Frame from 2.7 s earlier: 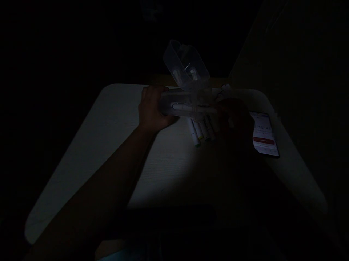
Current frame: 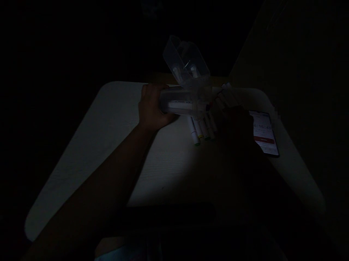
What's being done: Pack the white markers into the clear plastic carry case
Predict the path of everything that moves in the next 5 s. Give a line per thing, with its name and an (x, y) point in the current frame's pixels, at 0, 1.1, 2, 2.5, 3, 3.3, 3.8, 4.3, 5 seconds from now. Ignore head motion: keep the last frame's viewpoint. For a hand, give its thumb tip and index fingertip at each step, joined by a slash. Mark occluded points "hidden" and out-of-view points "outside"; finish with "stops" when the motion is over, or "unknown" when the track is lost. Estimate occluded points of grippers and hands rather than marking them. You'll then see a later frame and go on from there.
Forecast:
clear plastic carry case: (183, 99) (183, 99) (174, 95) (179, 99) stops
white marker: (187, 107) (188, 106) (179, 99) hidden hidden hidden hidden hidden hidden
white marker: (225, 110) hidden (213, 110) (203, 112) (205, 112) (206, 110) (192, 109) stops
left hand: (182, 113)/(168, 89) (184, 114)/(168, 89) (177, 105)/(159, 86) (180, 110)/(166, 89) (181, 108)/(167, 90) (182, 108)/(167, 90) (181, 107)/(168, 90) (181, 109)/(168, 90) (182, 110)/(167, 90)

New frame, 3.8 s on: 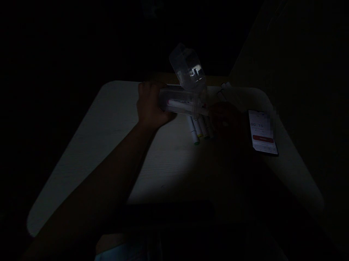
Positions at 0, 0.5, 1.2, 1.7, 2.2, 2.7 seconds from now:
white marker: (191, 108) (187, 108) (188, 108) (185, 107) stops
right hand: (212, 114)/(206, 110) (213, 114)/(204, 109) (211, 113)/(208, 107) (208, 114)/(200, 108) (204, 115)/(196, 108) (210, 117)/(202, 103)

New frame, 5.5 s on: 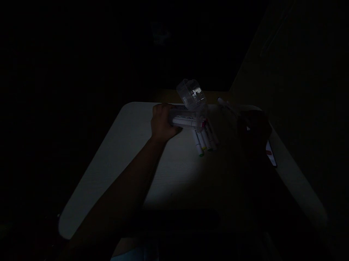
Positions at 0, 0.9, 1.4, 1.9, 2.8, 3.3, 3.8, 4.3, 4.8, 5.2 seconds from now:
white marker: (234, 111) (224, 121) (207, 126) (193, 126) (187, 125) stops
right hand: (242, 117)/(240, 113) (254, 117)/(262, 117) (231, 124)/(232, 122) (214, 128)/(210, 126) (208, 133)/(200, 127) (203, 131)/(197, 121) (203, 133)/(197, 124) (198, 137)/(193, 121) (216, 128)/(224, 113) (209, 130)/(213, 127)

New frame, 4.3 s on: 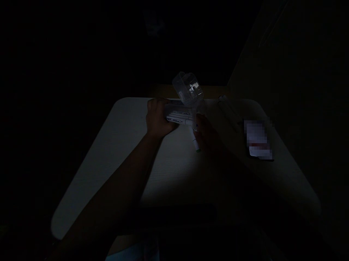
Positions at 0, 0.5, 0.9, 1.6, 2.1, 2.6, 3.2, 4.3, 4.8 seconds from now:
white marker: hidden hidden hidden hidden (237, 90) (224, 111) (212, 113) (201, 112) (194, 112)
right hand: (195, 132)/(190, 116) (213, 123)/(221, 107) (206, 125)/(210, 122) (209, 123)/(210, 125) (252, 107)/(253, 106) (259, 109)/(256, 112) (234, 109)/(237, 110) (223, 117)/(217, 111) (220, 123)/(209, 112)

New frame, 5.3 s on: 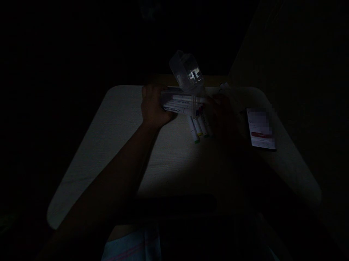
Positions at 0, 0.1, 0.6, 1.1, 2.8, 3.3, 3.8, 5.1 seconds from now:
white marker: hidden hidden hidden hidden (230, 100) (232, 100) hidden (208, 100)
right hand: (213, 113)/(205, 98) (212, 113)/(204, 99) (209, 115)/(202, 100) (203, 119)/(198, 100) (219, 113)/(221, 100) (223, 108)/(224, 103) unknown

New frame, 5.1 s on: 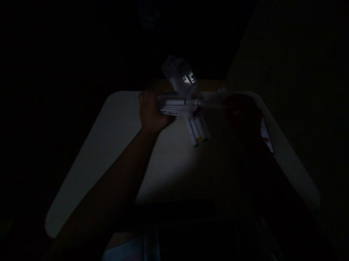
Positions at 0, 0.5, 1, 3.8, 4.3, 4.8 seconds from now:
white marker: (205, 104) (195, 104) (191, 104) hidden hidden hidden
white marker: hidden hidden hidden hidden (221, 107) (200, 108)
right hand: (225, 109)/(222, 103) (224, 110)/(213, 104) (217, 109)/(215, 106) unknown

